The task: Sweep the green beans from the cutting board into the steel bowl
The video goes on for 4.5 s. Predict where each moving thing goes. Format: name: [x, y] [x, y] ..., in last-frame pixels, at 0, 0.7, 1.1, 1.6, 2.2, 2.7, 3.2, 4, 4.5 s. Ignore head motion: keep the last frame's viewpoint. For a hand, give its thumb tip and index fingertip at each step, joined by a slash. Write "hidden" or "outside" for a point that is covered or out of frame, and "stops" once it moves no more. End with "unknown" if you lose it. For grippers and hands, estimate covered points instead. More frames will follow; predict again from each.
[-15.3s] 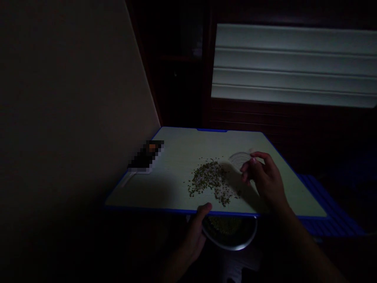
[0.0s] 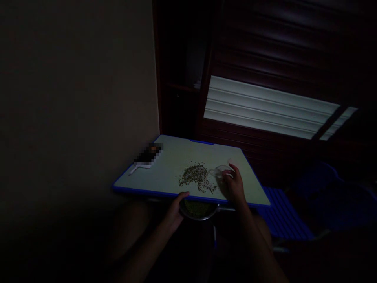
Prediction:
clear plastic scraper: [220, 171] [219, 171] [222, 172] [223, 168] [217, 180] [218, 187] [219, 187] [224, 185] [227, 185]
right hand: [225, 171]/[225, 167] [226, 169]/[225, 166] [228, 169]/[228, 166] [228, 169]/[228, 166] [223, 178]/[223, 173] [222, 185]/[222, 180] [223, 184]/[224, 179] [228, 184]/[228, 180] [231, 182]/[232, 178]

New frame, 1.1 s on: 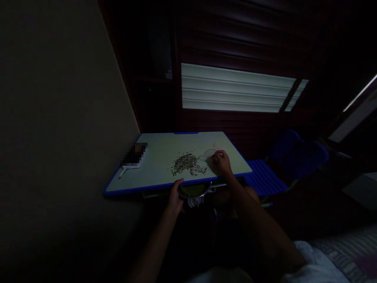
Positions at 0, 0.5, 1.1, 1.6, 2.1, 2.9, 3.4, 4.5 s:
clear plastic scraper: [209, 155] [208, 151] [205, 162] [206, 168] [208, 167] [212, 165] [215, 164] [211, 168]
right hand: [213, 150]/[213, 149] [213, 150]/[213, 148] [209, 159]/[209, 156] [210, 165]/[210, 161] [211, 164]/[211, 160] [215, 163]/[215, 160] [217, 161]/[217, 158] [214, 165]/[214, 161]

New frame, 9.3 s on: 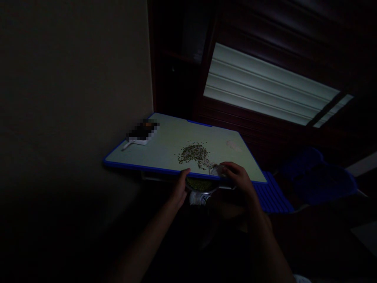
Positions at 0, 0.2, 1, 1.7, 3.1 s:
clear plastic scraper: [216, 170] [216, 170] [211, 163] [209, 165] [207, 164]
left hand: [189, 169]/[192, 167] [189, 169]/[192, 168] [188, 170]/[191, 169] [187, 171]/[186, 177] [187, 170]/[185, 173]
right hand: [222, 169]/[221, 164] [222, 169]/[221, 164] [218, 162]/[216, 160] [216, 166]/[212, 163] [212, 162]/[209, 161]

